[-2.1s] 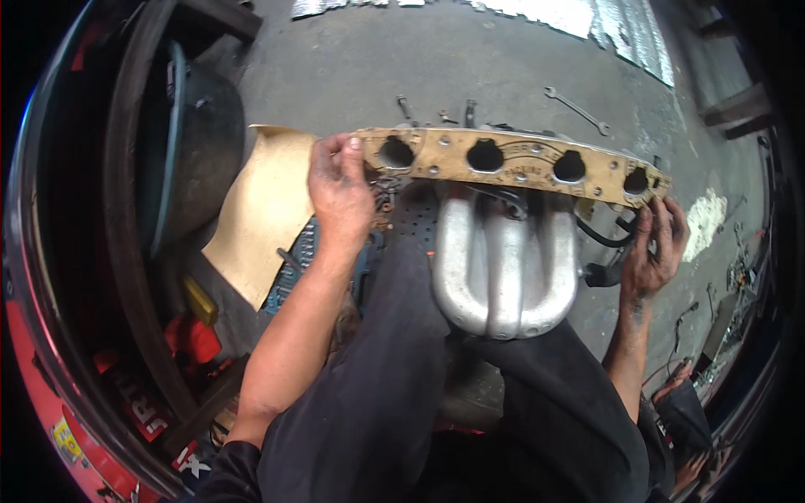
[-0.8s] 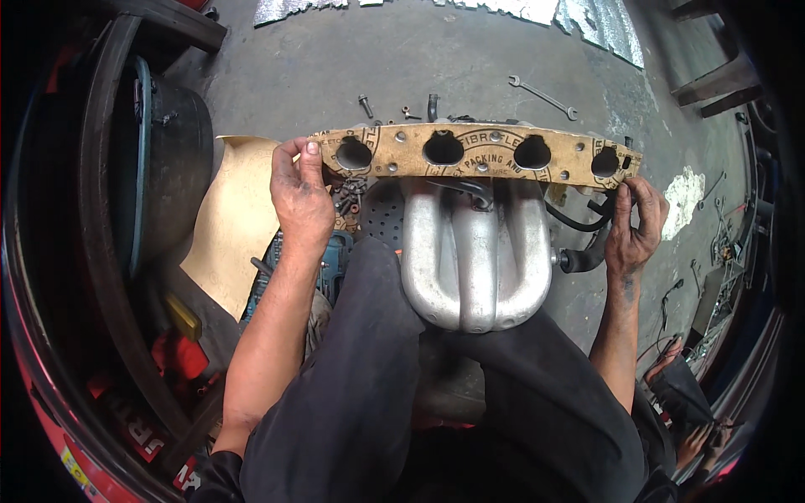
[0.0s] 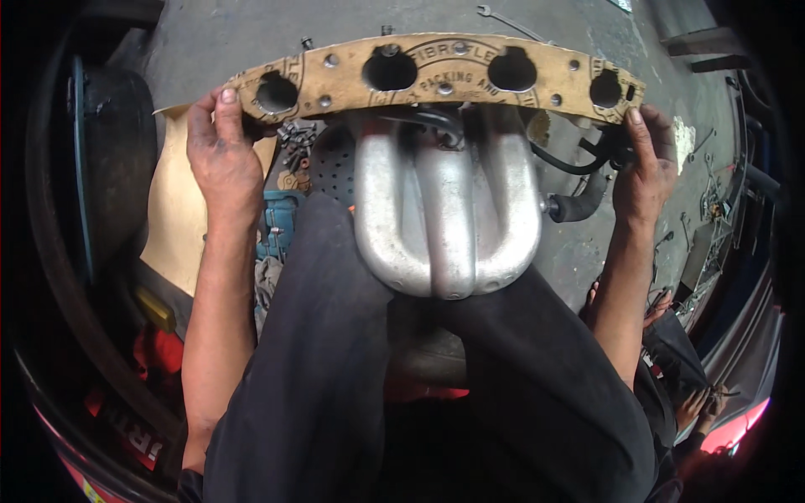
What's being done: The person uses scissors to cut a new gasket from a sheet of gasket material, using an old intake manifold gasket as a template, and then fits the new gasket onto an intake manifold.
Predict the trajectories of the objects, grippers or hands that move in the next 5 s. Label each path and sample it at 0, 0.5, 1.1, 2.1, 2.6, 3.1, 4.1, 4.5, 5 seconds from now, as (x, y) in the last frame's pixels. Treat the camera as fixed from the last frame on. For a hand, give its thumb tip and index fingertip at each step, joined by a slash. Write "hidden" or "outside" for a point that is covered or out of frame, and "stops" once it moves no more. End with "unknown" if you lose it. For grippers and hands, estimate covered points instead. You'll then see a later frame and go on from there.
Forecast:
tan paper manifold gasket: (450, 68) (438, 77) (430, 79) (460, 84) (446, 79) (440, 77) (437, 71) stops
left hand: (228, 90)/(238, 93) (221, 105)/(231, 100) (218, 108)/(229, 101) (442, 150)/(463, 51) (330, 134)/(287, 44) (327, 122)/(334, 33) (310, 116)/(311, 39) stops
right hand: (637, 113)/(638, 106) (618, 115)/(611, 102) (610, 113)/(602, 103) (624, 120)/(616, 110) (622, 117)/(615, 108) (622, 115)/(613, 106) (609, 133)/(622, 108) (623, 124)/(624, 106) (613, 130)/(617, 113)

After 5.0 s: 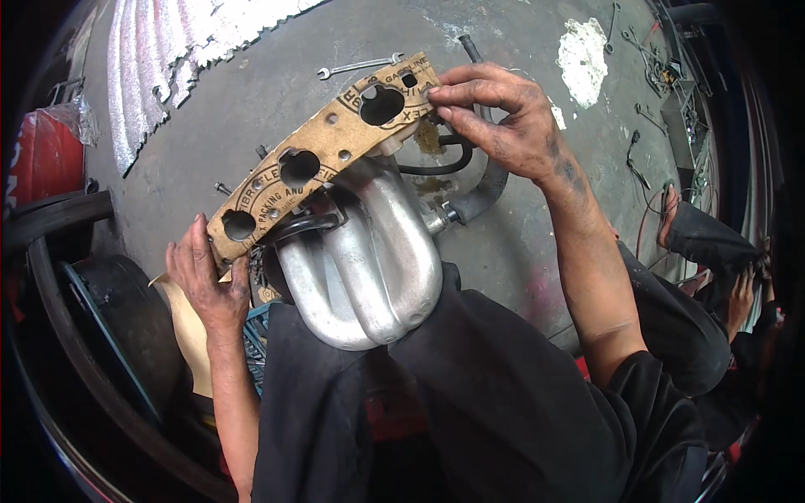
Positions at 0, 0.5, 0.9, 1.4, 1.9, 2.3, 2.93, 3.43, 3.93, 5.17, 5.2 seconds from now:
tan paper manifold gasket: (270, 194) (269, 195) (269, 195) (273, 195) (273, 194) (273, 197) (278, 193) (280, 190) (280, 193) (306, 171) (306, 171)
left hand: (240, 255)/(200, 214) (240, 255)/(199, 217) (242, 254)/(199, 217) (240, 260)/(201, 215) (241, 259)/(204, 216) (253, 255)/(204, 214) (261, 253)/(210, 207) (259, 251)/(206, 206) (258, 253)/(207, 210) (210, 277)/(191, 270) (205, 276)/(190, 271)
right hand: (447, 116)/(435, 99) (441, 105)/(444, 86) (434, 103)/(435, 94) (440, 107)/(444, 96) (441, 104)/(441, 85) (443, 111)/(445, 96) (421, 119)/(436, 96) (368, 152)/(357, 121) (365, 155)/(355, 123) (385, 140)/(369, 104) (385, 139)/(370, 103)

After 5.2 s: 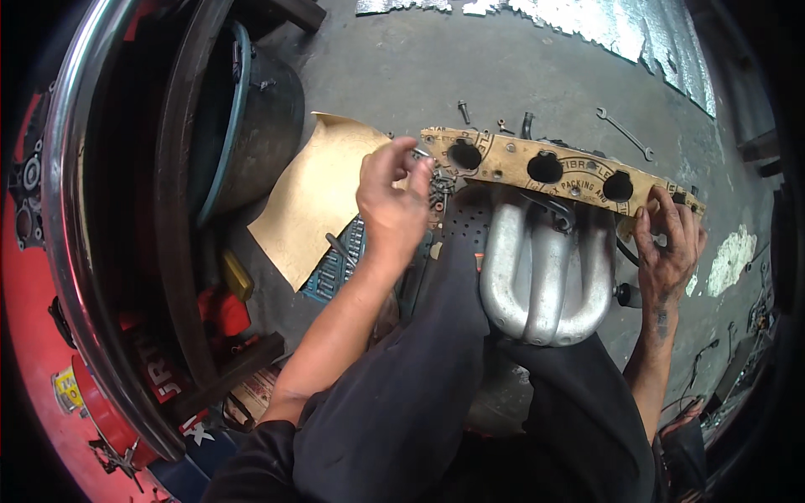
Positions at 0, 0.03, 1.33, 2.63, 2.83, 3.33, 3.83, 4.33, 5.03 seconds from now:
tan paper manifold gasket: (579, 176) (579, 176) (579, 177) (580, 177) (580, 175) (579, 179) (529, 250) (524, 276) (652, 189)
left hand: (435, 167)/(427, 146) (430, 161)/(418, 143) (441, 156)/(436, 127) (427, 131)/(428, 127) (423, 128)/(424, 125) (435, 162)/(423, 151) (458, 222)/(465, 216) (431, 212)/(437, 202) (333, 256)/(335, 253)
right hand: (644, 215)/(657, 187) (645, 215)/(657, 187) (645, 214)/(657, 188) (645, 215)/(657, 189) (646, 216)/(657, 189) (639, 224)/(657, 196) (569, 220)/(539, 177) (498, 243)/(503, 225) (674, 142)/(663, 118)

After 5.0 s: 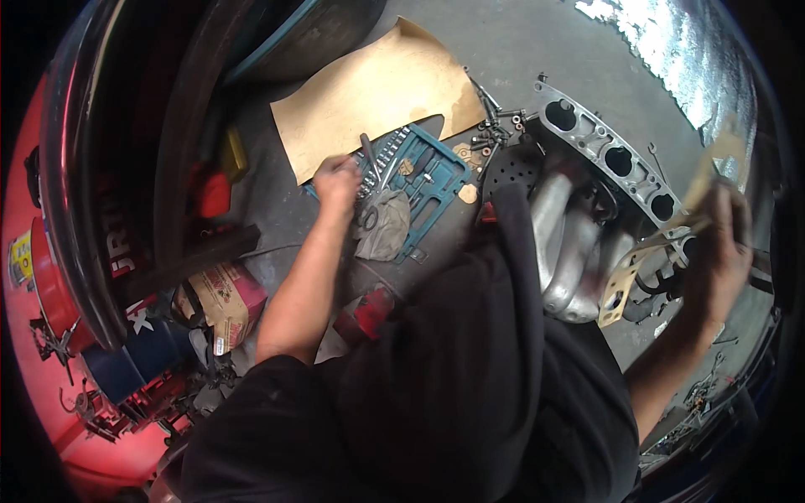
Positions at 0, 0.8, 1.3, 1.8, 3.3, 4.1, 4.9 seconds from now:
tan paper manifold gasket: (686, 220) (741, 247) (702, 260) (648, 229) (655, 216) (646, 225) (646, 225)
metal scissors: (380, 192) (380, 192) (357, 197) (526, 260) (618, 247) (601, 254) (607, 239)
left hand: (353, 162)/(354, 160) (367, 209)/(364, 188) (358, 215)/(341, 198) (476, 277)/(469, 183) (559, 279)/(561, 191) (542, 286)/(550, 203) (543, 272)/(562, 190)

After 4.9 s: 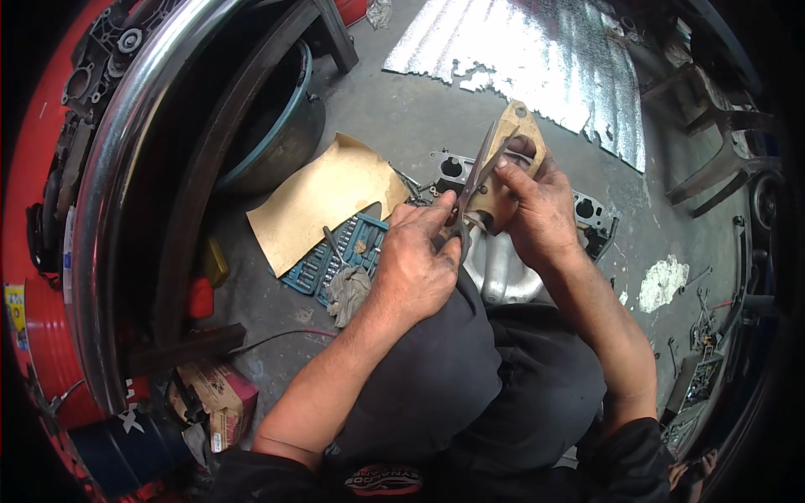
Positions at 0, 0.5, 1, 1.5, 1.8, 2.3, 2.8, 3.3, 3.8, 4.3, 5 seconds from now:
tan paper manifold gasket: (498, 186) (498, 185) (493, 181) (491, 182) (488, 183) (485, 177) (490, 181) (486, 181) (490, 182) (481, 183) (480, 180)
metal scissors: (467, 195) (468, 194) (465, 191) (465, 189) (462, 190) (456, 187) (461, 186) (460, 187) (465, 187) (458, 186) (453, 183)
right hand: (499, 160)/(505, 147) (497, 159)/(507, 145) (492, 157)/(503, 142) (487, 158)/(499, 144) (482, 159)/(495, 145) (506, 129)/(502, 122) (511, 128)/(495, 137) (507, 130)/(493, 136) (491, 148)/(499, 135) (482, 150)/(499, 132) (476, 152)/(488, 132)

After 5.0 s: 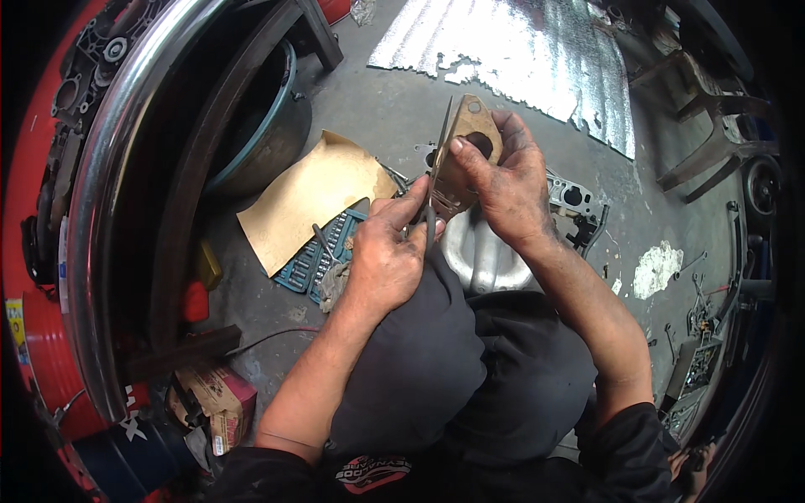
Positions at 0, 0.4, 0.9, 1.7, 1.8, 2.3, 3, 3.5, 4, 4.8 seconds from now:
tan paper manifold gasket: (459, 170) (453, 171) (451, 171) (449, 149) (447, 169) (455, 177) (447, 184) (449, 159) (447, 177) (446, 170)
metal scissors: (434, 175) (430, 177) (430, 178) (418, 183) (419, 180) (426, 178) (422, 179) (418, 184) (423, 179) (423, 174)
right hand: (454, 142)/(466, 122) (451, 145)/(465, 123) (450, 148)/(466, 122) (443, 147)/(450, 130) (447, 147)/(445, 138) (452, 147)/(446, 147) (443, 152)/(438, 151) (443, 162)/(439, 158) (441, 159)/(434, 155) (441, 166)/(439, 154)

